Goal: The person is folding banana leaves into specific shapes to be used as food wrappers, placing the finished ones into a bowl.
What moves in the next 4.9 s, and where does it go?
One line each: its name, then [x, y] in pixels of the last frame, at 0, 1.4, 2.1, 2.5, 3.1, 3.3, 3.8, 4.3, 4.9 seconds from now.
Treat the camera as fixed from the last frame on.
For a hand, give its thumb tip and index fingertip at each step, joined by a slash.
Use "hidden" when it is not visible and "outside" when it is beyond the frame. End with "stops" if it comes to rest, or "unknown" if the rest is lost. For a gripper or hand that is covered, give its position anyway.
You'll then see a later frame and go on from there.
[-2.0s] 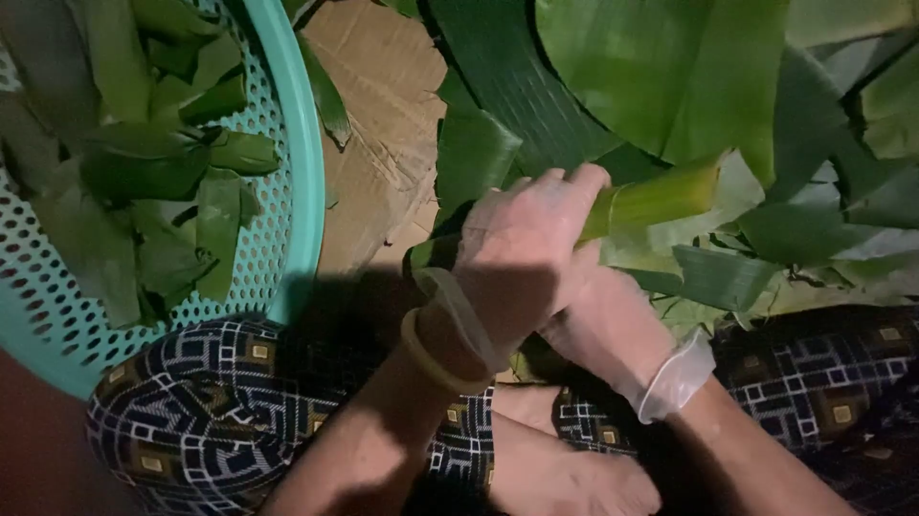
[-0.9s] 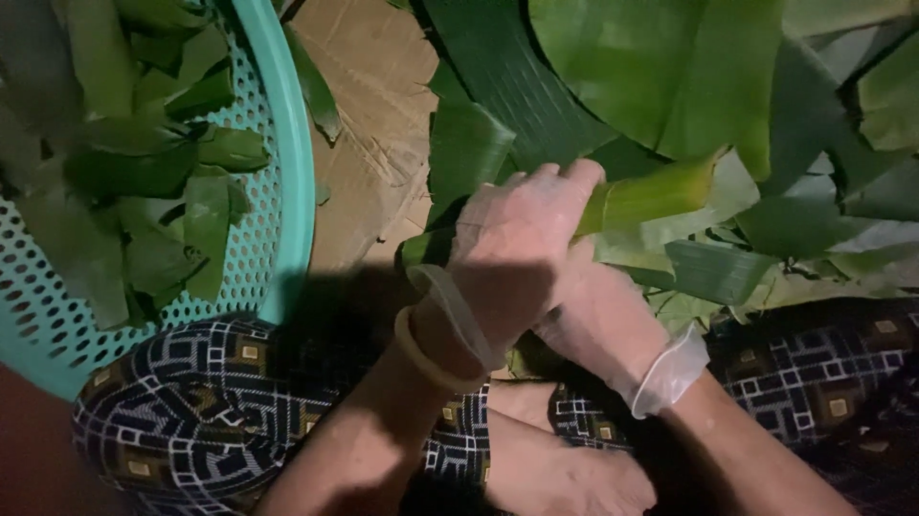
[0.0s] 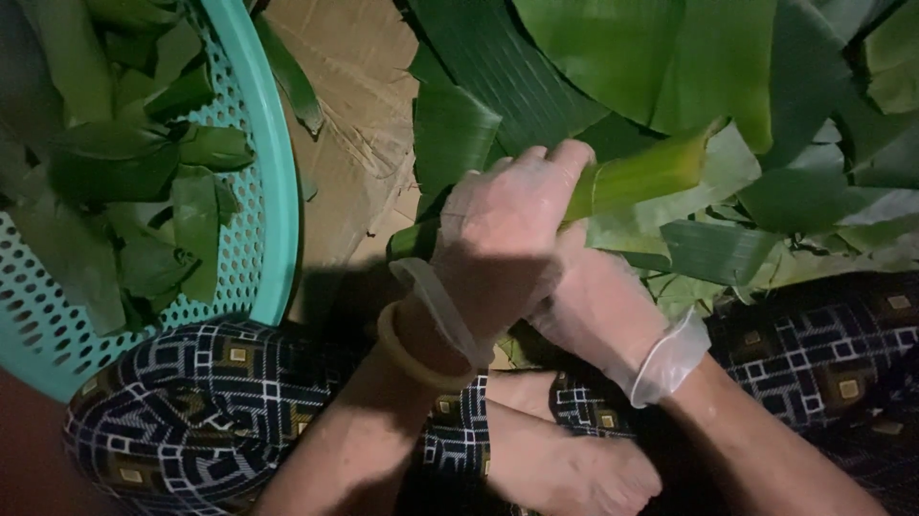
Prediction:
left hand: [571, 221]/[579, 166] [573, 209]/[583, 164] [577, 213]/[579, 166] [574, 219]/[573, 173] [571, 218]/[575, 164] [580, 208]/[577, 172] [580, 205]/[583, 165] [578, 217]/[587, 167] [579, 208]/[579, 164]

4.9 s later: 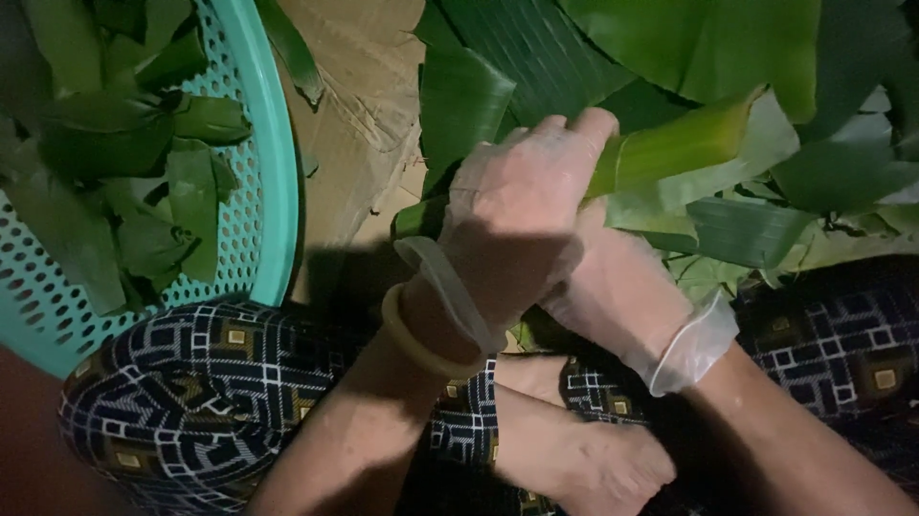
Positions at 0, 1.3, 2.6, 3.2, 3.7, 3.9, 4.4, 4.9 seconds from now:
rolled yellow-green banana leaf: [606, 166] [606, 166] [499, 82] [495, 143] [497, 168] [514, 185] [499, 150] [502, 119]
long grey-green leaf strip: [711, 173] [707, 176] [574, 68] [614, 52] outside outside stops
left hand: [592, 187]/[594, 138] [590, 190]/[594, 131] [533, 80]/[531, 27] [532, 88]/[516, 63] [505, 120]/[513, 97] [529, 144]/[539, 118] [515, 117]/[515, 135] [557, 117]/[567, 66]
right hand: [540, 278]/[557, 252] [531, 275]/[547, 243] [527, 261]/[534, 181] [568, 218]/[595, 211] [819, 142]/outside [553, 261]/[595, 112] [530, 244]/[564, 138] [573, 234]/[580, 166]

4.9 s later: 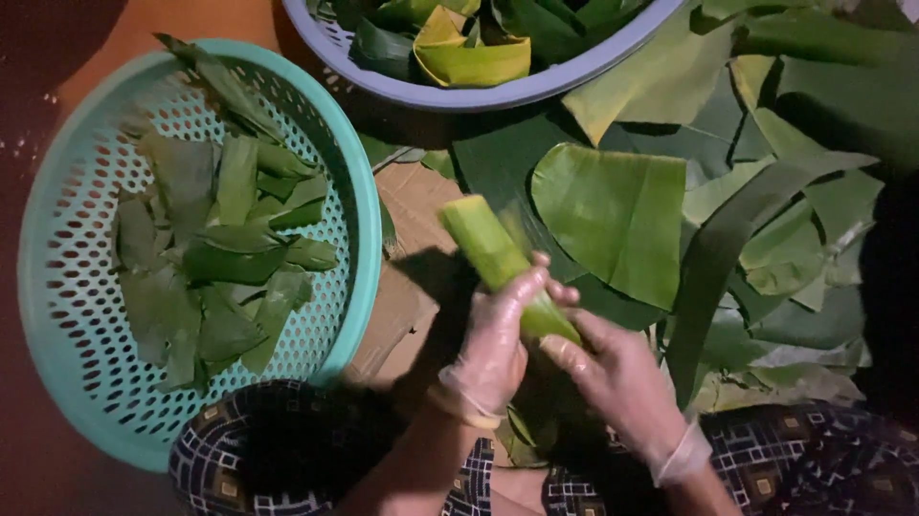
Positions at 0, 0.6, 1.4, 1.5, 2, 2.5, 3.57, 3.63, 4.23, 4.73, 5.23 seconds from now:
rolled yellow-green banana leaf: [514, 280] [505, 275] [518, 299] [520, 298] [536, 415] [590, 257] outside stops
long grey-green leaf strip: [721, 236] [721, 236] [721, 236] [721, 236] [721, 236] [721, 236] [768, 262] [782, 271] [772, 338] stops
large dark leaf sheet with grey underside: [503, 172] [503, 172] [503, 172] [503, 172] [503, 172] [503, 172] [532, 208] [524, 201] [572, 274] [586, 323] [586, 323]
left hand: [542, 281]/[546, 254] [529, 276]/[533, 255] [563, 320]/[546, 287] [541, 320]/[536, 295] [562, 383]/[570, 351] [601, 240]/[607, 226] [496, 198]/[489, 178] [491, 207]/[485, 180] [521, 303]/[529, 305] [342, 235]/[356, 222] [243, 280]/[237, 248]
right hand: [550, 353]/[552, 310] [546, 358]/[556, 328] [543, 361]/[549, 309] [564, 363]/[564, 329] [631, 378]/[566, 323] [586, 311]/[600, 260] [723, 270]/[739, 235] [756, 285]/[794, 234] [768, 379]/[777, 321] [775, 321]/[742, 325] [654, 361]/[643, 345]

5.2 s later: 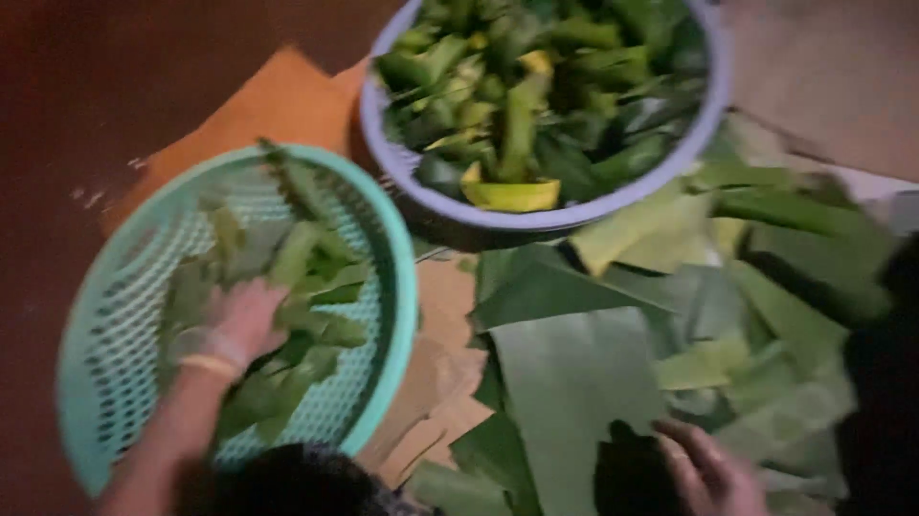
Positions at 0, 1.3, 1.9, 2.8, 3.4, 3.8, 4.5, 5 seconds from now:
large dark leaf sheet with grey underside: [589, 409] [589, 409] [589, 409] [619, 392] stops
small narrow folded leaf piece: hidden [587, 357] [575, 356] [571, 362] [563, 371] stops
left hand: [279, 334]/[280, 303] [539, 382]/[542, 344] [550, 386]/[548, 352] [544, 371]/[541, 319] [549, 373]/[545, 361] [544, 377]/[536, 373] [560, 373]/[550, 376] [557, 387]/[545, 349]
right hand: [670, 454]/[658, 437] [595, 395]/[611, 354] [574, 402]/[595, 355] [575, 423]/[590, 353] [570, 421]/[579, 358] stops

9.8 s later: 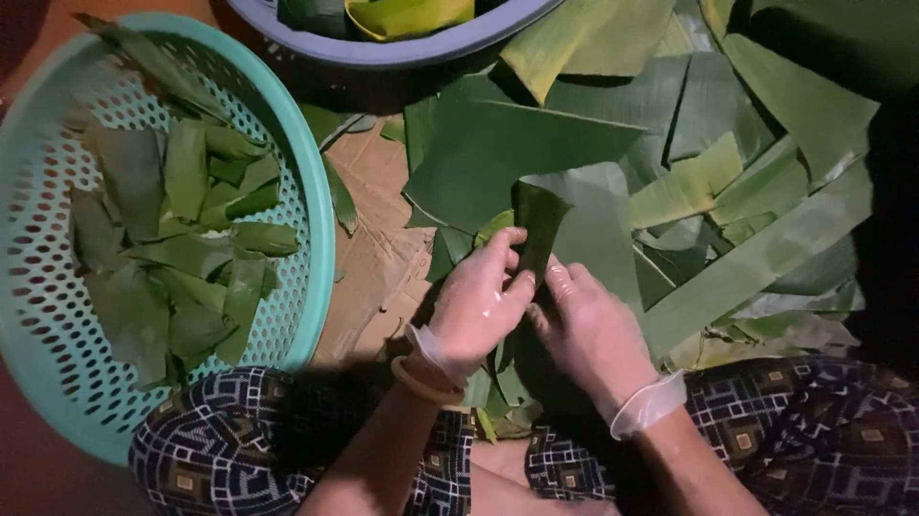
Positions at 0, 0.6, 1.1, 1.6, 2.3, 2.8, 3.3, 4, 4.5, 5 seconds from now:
large dark leaf sheet with grey underside: [577, 265] [578, 265] [578, 265] [576, 264] [575, 263] [574, 261] [562, 263] [573, 262] [562, 264] [553, 267]
left hand: [528, 278]/[520, 235] [530, 277]/[521, 236] [528, 276]/[519, 235] [527, 276]/[520, 234] [523, 280]/[517, 234] [520, 284]/[514, 234] [470, 286]/[473, 275] [507, 284]/[502, 268] [504, 268]/[477, 251] [498, 255]/[463, 223]
right hand: [535, 318]/[546, 264] [533, 317]/[548, 263] [532, 316]/[545, 264] [531, 316]/[542, 262] [532, 318]/[543, 262] [530, 315]/[543, 266] [530, 318]/[533, 250] [532, 318]/[531, 248] [535, 312]/[530, 246] [530, 313]/[540, 239]

